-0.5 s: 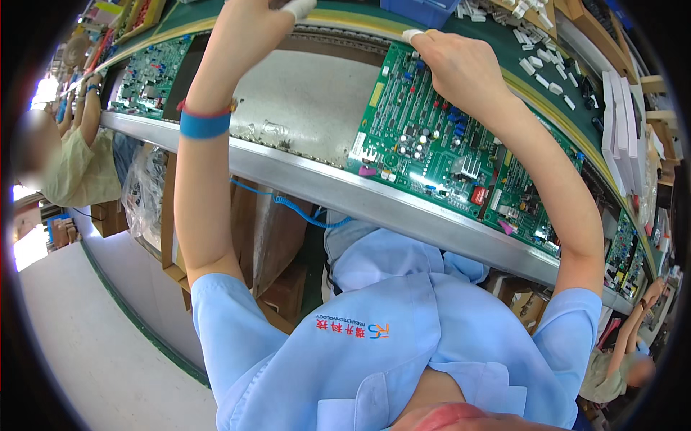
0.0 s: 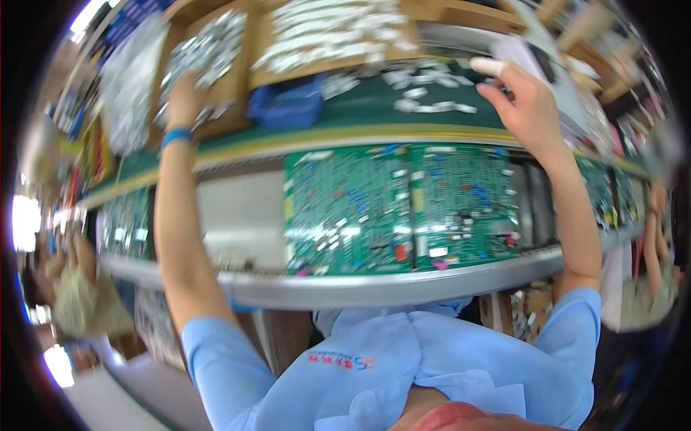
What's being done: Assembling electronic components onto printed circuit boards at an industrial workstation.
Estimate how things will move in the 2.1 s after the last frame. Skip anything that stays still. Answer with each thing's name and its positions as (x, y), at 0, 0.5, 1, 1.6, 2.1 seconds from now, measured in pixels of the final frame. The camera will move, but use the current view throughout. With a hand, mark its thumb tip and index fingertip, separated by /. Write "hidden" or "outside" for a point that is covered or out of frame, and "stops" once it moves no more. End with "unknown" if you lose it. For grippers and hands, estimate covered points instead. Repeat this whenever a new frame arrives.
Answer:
small silver metal heat sink component: hidden hidden hidden (264, 80) (391, 183)
left hand: (203, 86)/(201, 70) (219, 74)/(213, 71) (186, 65)/(189, 63) (237, 88)/(245, 72) (379, 187)/(390, 150)
right hand: (485, 90)/(479, 67) (556, 91)/(556, 75) (562, 85)/(568, 75) (466, 235)/(467, 216) (461, 238)/(466, 229)

